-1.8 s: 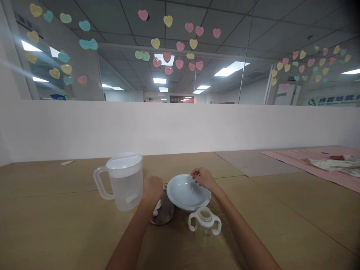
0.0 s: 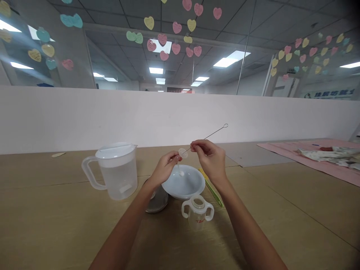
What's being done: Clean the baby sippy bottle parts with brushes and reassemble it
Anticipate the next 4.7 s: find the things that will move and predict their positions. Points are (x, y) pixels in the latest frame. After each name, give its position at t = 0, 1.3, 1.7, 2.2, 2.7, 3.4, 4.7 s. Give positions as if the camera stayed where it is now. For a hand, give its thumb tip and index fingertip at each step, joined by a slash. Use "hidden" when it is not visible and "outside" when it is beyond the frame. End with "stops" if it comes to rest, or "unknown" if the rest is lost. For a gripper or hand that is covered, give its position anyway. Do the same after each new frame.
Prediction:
thin wire straw brush: (206, 138) (202, 145) (197, 149) (191, 154) (215, 152) (180, 178) (180, 178)
clear straw with round disc: (182, 155) (184, 158) (181, 159) (183, 160) (192, 161) (178, 154) (191, 178)
left hand: (180, 155)/(183, 158) (182, 160)/(182, 169) (180, 159)/(177, 169) (181, 160)/(179, 170) (188, 162)/(191, 171) (177, 157)/(179, 157) (156, 173)/(154, 176)
right hand: (196, 146)/(191, 145) (203, 141)/(196, 136) (184, 154)/(179, 148) (189, 148)/(196, 161) (225, 141)/(233, 150) (194, 157)/(194, 160) (193, 173)/(187, 173)

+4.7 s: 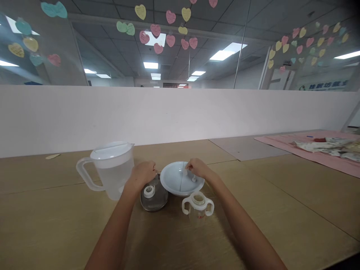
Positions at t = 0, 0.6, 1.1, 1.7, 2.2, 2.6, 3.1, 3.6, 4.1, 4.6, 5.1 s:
sippy bottle with white handles: (197, 206) (197, 206) (197, 206) (197, 206) (197, 206) (197, 206) (199, 209) (181, 206) stops
clear straw with round disc: (191, 175) (185, 176) (189, 172) (190, 188) (196, 200) (196, 200) (196, 200) hidden hidden hidden hidden
white collar with nipple: (149, 191) (149, 191) (149, 193) (153, 170) (183, 164) (189, 164) (198, 159) (180, 189) (183, 194) (182, 197) (182, 198)
left hand: (154, 172)/(153, 175) (154, 174)/(153, 177) (151, 192)/(153, 186) (153, 164)/(151, 171) (180, 162)/(181, 167) (179, 160)/(180, 162) (199, 217)/(190, 195) (185, 215)/(180, 196) stops
right hand: (192, 169)/(186, 170) (189, 174)/(184, 177) (199, 174)/(198, 179) (198, 188)/(195, 183) (171, 174)/(169, 151) (178, 176)/(171, 155) (186, 160)/(191, 165) (174, 186)/(182, 186) (188, 191)/(179, 191) (177, 190)/(177, 188) (176, 196)/(173, 180)

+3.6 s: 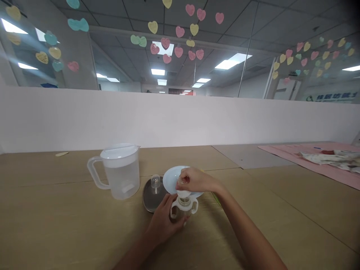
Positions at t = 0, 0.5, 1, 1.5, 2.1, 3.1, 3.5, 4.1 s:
white collar with nipple: (183, 191) (186, 195) (185, 199) (184, 200) (185, 203) stops
clear bottle cap: (156, 183) (156, 183) (156, 183) (156, 183) (156, 183) (156, 183) (157, 187) (169, 188)
left hand: (186, 218)/(182, 199) (185, 219)/(181, 198) (184, 219)/(181, 198) (184, 218)/(182, 200) (186, 221)/(182, 204) (163, 196)/(159, 195) (163, 193)/(161, 190) (167, 199)/(162, 190)
right hand: (177, 188)/(185, 189) (191, 193)/(182, 193) (180, 193)/(180, 191) (178, 197)/(176, 183) (180, 191)/(177, 178) (175, 193)/(176, 187) (175, 193)/(176, 186) (169, 198)/(161, 184)

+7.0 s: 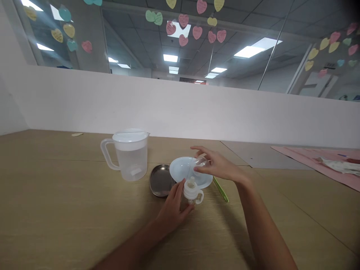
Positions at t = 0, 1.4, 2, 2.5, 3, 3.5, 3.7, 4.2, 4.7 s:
clear straw with round disc: hidden hidden (191, 177) (192, 158) (186, 156) (199, 159) (196, 174) hidden hidden
white collar with nipple: (191, 188) (193, 189) (198, 164) (208, 149) (187, 172) (214, 177) (213, 181) (173, 182) (174, 185)
clear bottle cap: (202, 162) hidden hidden (193, 172) stops
left hand: (192, 205)/(186, 180) (195, 210)/(187, 180) (191, 209)/(188, 185) (182, 198)/(179, 176) (184, 198)/(182, 176) (190, 204)/(189, 182) (191, 206)/(190, 183) (175, 186)/(170, 171) (175, 190)/(174, 178)
right hand: (196, 169)/(191, 150) (195, 181)/(193, 182) (200, 158)/(198, 155) (217, 143)/(213, 140) (180, 169)/(182, 176) (199, 167)/(202, 174) (198, 171)/(201, 177) (174, 178)/(160, 174) (172, 179)/(166, 185)

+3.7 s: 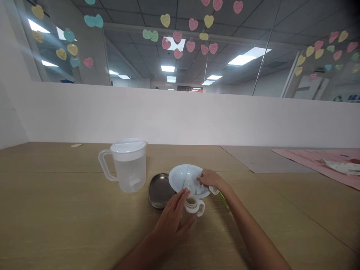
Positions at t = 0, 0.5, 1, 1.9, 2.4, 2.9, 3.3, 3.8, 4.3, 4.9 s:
clear plastic pitcher with lid: (130, 165) (130, 165) (130, 165) (130, 165) (130, 165) (134, 162) (158, 153) stops
white collar with nipple: (214, 189) (171, 193) (173, 196) (179, 182) (183, 182) stops
left hand: (192, 218)/(191, 193) (175, 197)/(169, 180) (175, 200)/(173, 187) (181, 181)/(177, 175) (121, 144)/(113, 148) (127, 143)/(115, 140) (165, 148)/(154, 129) (167, 150)/(158, 131) (166, 149)/(156, 130) (167, 151)/(159, 131)
right hand: (199, 179)/(202, 185) (173, 188)/(159, 184) (171, 189)/(165, 195) (197, 181)/(193, 173) (225, 182)/(223, 183) (223, 184)/(221, 184) (221, 184)/(219, 185) stops

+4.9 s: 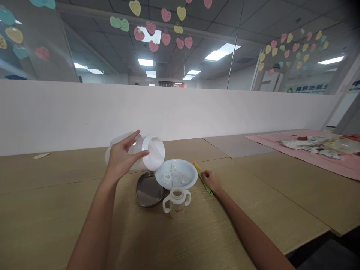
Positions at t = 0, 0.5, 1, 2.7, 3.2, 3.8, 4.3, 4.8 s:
clear plastic pitcher with lid: (138, 153) (137, 159) hidden hidden (118, 170) stops
clear bottle cap: (177, 175) (177, 175) (177, 175) (177, 175) (177, 175) (177, 175) (178, 160) (178, 155)
yellow sponge brush with green handle: (203, 178) (203, 178) (203, 178) (203, 178) (203, 178) (202, 179) (202, 176) (197, 165)
left hand: (149, 151)/(138, 131) (131, 144)/(119, 133) unknown
right hand: (204, 175)/(202, 176) (203, 175)/(201, 176) (203, 174)/(202, 176) (202, 174)/(201, 177) (201, 172)/(201, 179) (201, 173)/(200, 178) (201, 174)/(202, 178) (199, 171)/(197, 169)

